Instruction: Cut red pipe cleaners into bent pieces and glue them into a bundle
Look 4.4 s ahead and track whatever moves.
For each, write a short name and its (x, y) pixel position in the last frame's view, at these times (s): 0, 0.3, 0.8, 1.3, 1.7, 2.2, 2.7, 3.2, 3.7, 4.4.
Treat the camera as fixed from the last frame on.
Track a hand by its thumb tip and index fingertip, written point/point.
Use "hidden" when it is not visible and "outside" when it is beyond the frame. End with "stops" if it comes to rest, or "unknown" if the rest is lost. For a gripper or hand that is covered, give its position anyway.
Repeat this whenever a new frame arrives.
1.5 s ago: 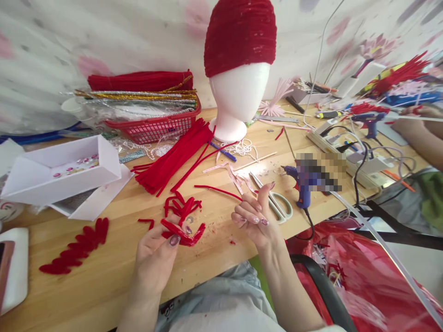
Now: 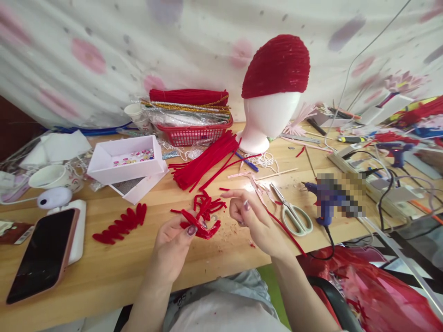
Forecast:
bundle of red pipe cleaner loops: (201, 227) (201, 226) (213, 238) (187, 218) (182, 219) (185, 219) (188, 219) (191, 221) (198, 216) (237, 242)
left hand: (195, 224)/(193, 219) (198, 224)/(197, 220) (208, 233)/(211, 234) (187, 217)/(185, 218) (178, 220)/(176, 221) (183, 223)/(182, 223) (186, 224)/(187, 223) (188, 224)/(184, 226) (196, 220)/(192, 220) (240, 242)/(234, 243)
right hand: (238, 200)/(222, 202) (234, 243)/(243, 260) (233, 200)/(233, 218) (272, 189)/(270, 201) (262, 201)/(253, 181) (260, 189)/(266, 209) (293, 189)/(281, 175) (327, 169)/(276, 154) (253, 190)/(247, 176) (239, 196)/(240, 217)

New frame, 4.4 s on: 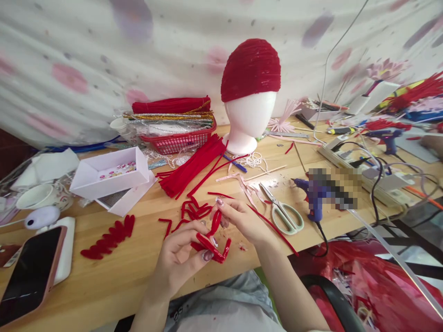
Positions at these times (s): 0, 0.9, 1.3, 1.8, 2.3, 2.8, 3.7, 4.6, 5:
bundle of red pipe cleaner loops: (213, 248) (208, 246) (182, 229) (202, 225) (213, 230) (214, 231) (216, 226) (202, 210) (203, 209)
single red pipe cleaner loop: (216, 221) (208, 220) (225, 205) (229, 225) (228, 228) (225, 228) (222, 223) hidden hidden
left hand: (213, 248)/(211, 249) (204, 243)/(204, 240) (179, 228)/(184, 231) (205, 222)/(199, 230) (214, 227)/(209, 236) (216, 229)/(211, 236) (216, 223)/(213, 232) (193, 207)/(193, 204) (197, 208)/(198, 206)
right hand: (215, 201)/(221, 221) (211, 212)/(206, 206) (229, 193)/(228, 189) (231, 209)/(231, 200) (228, 212)/(232, 204) (224, 212)/(229, 204) (221, 208)/(225, 192) (216, 225)/(214, 218) (217, 225)/(213, 218)

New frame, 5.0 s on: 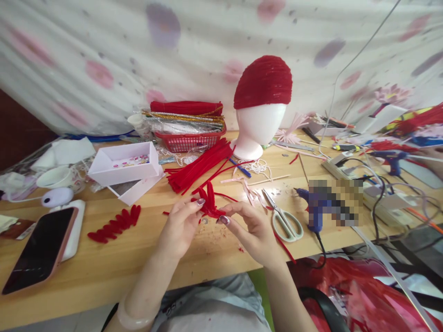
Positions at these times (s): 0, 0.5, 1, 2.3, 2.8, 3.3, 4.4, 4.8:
bundle of red pipe cleaner loops: (210, 203) (213, 206) (226, 219) (223, 217) (206, 204) (210, 205) (214, 214) (217, 214)
left hand: (206, 201)/(207, 199) (209, 205)/(209, 210) (224, 219)/(223, 226) (221, 218)/(222, 225) (200, 201)/(198, 204) (203, 202)/(200, 203) (210, 214)/(208, 221) (216, 215)/(214, 219)
right hand: (222, 219)/(219, 212) (257, 195)/(258, 209) (227, 195)/(241, 219) (233, 189)/(236, 215) (222, 217)/(217, 216) (223, 215)/(218, 213) (236, 198)/(235, 206) (249, 193)/(250, 197)

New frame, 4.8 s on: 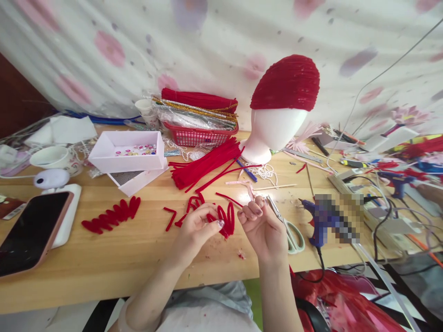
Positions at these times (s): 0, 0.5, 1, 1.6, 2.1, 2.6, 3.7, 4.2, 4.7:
bundle of red pipe cleaner loops: (224, 220) (172, 216) (185, 220) (192, 220) (192, 226) (195, 229) (221, 241) (225, 200) (230, 147)
left hand: (223, 221)/(220, 225) (168, 215)/(164, 211) (183, 219)/(186, 216) (191, 218)/(192, 215) (190, 225)/(193, 222) (191, 231)/(193, 231) (218, 243)/(216, 238) (223, 203)/(219, 207) (230, 149)/(230, 153)
right hand: (263, 203)/(262, 207) (267, 211)/(267, 209) (276, 219)/(271, 222) (266, 218)/(264, 203) (290, 209)/(275, 221) (299, 249)/(311, 226) unknown

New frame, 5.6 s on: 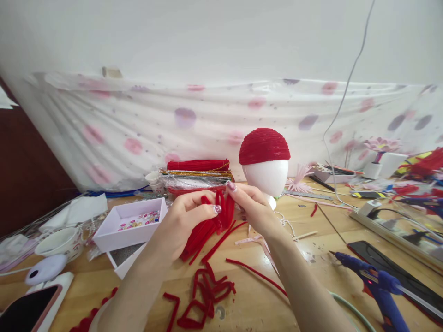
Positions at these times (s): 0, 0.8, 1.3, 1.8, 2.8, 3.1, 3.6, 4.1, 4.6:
bundle of red pipe cleaner loops: (222, 210) (201, 185) (203, 185) (205, 187) (231, 212) (233, 211) (232, 229) (218, 213) (230, 225)
left hand: (225, 208)/(215, 213) (194, 180)/(194, 180) (196, 181)/(194, 187) (200, 182)/(202, 186) (229, 208)/(226, 221) (229, 203)/(226, 221) (236, 219)/(228, 220) (217, 202)/(212, 200) (233, 215)/(227, 210)
right hand: (226, 181)/(239, 205) (212, 202)/(208, 199) (216, 198)/(215, 205) (215, 212)/(215, 202) (231, 182)/(252, 205) (234, 179)/(254, 205) (229, 183)/(246, 212) (314, 247)/(325, 279) (373, 296)/(387, 305)

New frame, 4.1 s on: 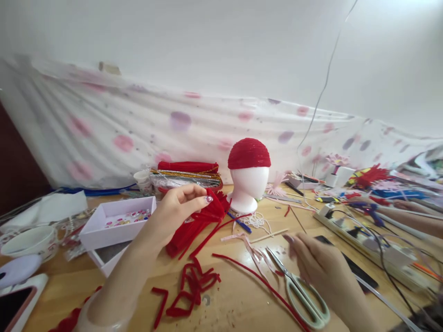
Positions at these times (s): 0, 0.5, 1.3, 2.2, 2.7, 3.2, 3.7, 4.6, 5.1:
bundle of red pipe cleaner loops: (213, 207) (223, 218) (220, 221) (223, 227) (221, 224) (219, 223) (219, 225) (217, 225) (212, 219)
blue hot glue gun: (324, 259) (326, 266) hidden (299, 252) (300, 256) (300, 259) (305, 260) (315, 266) (307, 256)
left hand: (213, 199)/(208, 197) (226, 209)/(220, 206) (219, 206)/(214, 206) (223, 210)/(217, 210) (222, 208)/(215, 207) (223, 208)/(214, 207) (223, 208)/(215, 207) (223, 206)/(215, 206) (216, 199)/(211, 201)
right hand: (285, 236)/(292, 261) (324, 275)/(334, 282) unknown

